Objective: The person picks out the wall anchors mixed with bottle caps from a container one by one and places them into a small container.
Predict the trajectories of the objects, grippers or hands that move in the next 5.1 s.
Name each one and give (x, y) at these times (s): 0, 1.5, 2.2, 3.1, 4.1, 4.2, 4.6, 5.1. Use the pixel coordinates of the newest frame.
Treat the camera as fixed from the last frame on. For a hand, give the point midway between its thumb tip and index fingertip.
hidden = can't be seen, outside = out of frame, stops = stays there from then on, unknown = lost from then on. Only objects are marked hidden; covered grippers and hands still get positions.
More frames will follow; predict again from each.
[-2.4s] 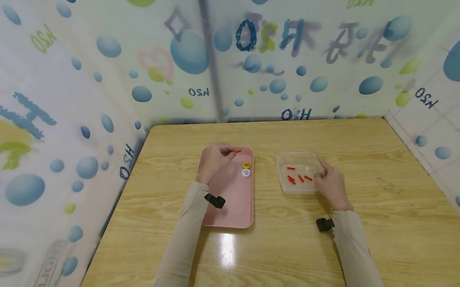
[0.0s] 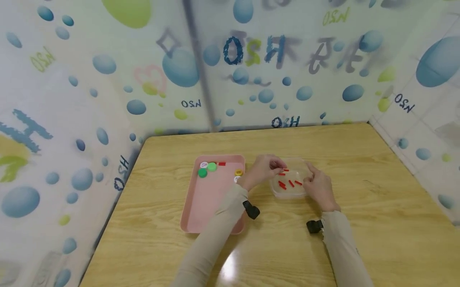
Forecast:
red wall anchor: (222, 163) (222, 163) (222, 163) (225, 154) (228, 157) (231, 157) (245, 159) (256, 161)
left hand: (282, 170) (223, 159) (219, 163) (220, 156) (223, 159) (226, 159) (239, 160) (250, 162)

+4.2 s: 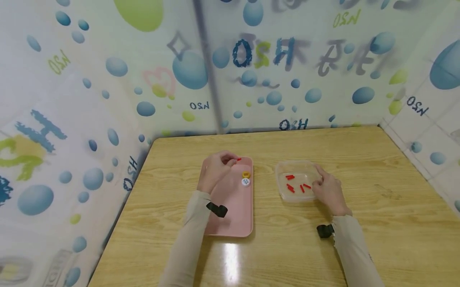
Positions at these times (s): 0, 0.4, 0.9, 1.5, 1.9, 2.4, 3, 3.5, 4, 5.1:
red wall anchor: (239, 159) (253, 161) (264, 163) (286, 168) (292, 173) (290, 175) stops
left hand: (234, 160) (247, 162) (258, 164) (281, 168) (291, 170) (275, 163) (247, 153) (232, 159) (230, 162) (229, 168)

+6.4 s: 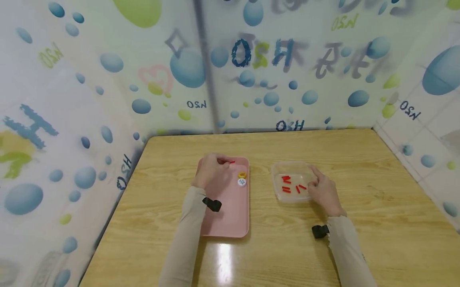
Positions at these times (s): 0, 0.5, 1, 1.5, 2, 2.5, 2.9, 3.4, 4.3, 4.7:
red wall anchor: (231, 162) (230, 158) (242, 159) (262, 164) (276, 165) (289, 168) (296, 169) (292, 183) stops
left hand: (227, 163) (226, 159) (239, 160) (258, 165) (272, 167) (285, 168) (290, 170) (283, 166) (239, 155) (222, 156)

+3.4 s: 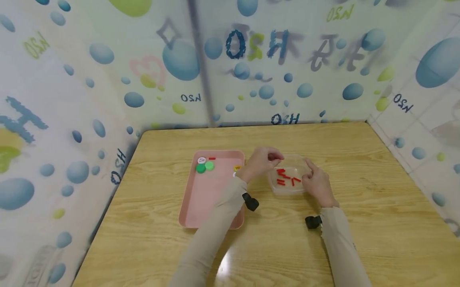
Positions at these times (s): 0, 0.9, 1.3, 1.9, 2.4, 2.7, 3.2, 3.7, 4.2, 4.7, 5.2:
red wall anchor: (211, 158) hidden hidden (213, 158) (219, 159) (224, 164) (222, 162) (220, 155) (228, 150) (237, 148) (253, 151)
left hand: (278, 160) (234, 149) (217, 150) (210, 156) (216, 159) (221, 160) (218, 162) (217, 154) (224, 151) (232, 149) (249, 151)

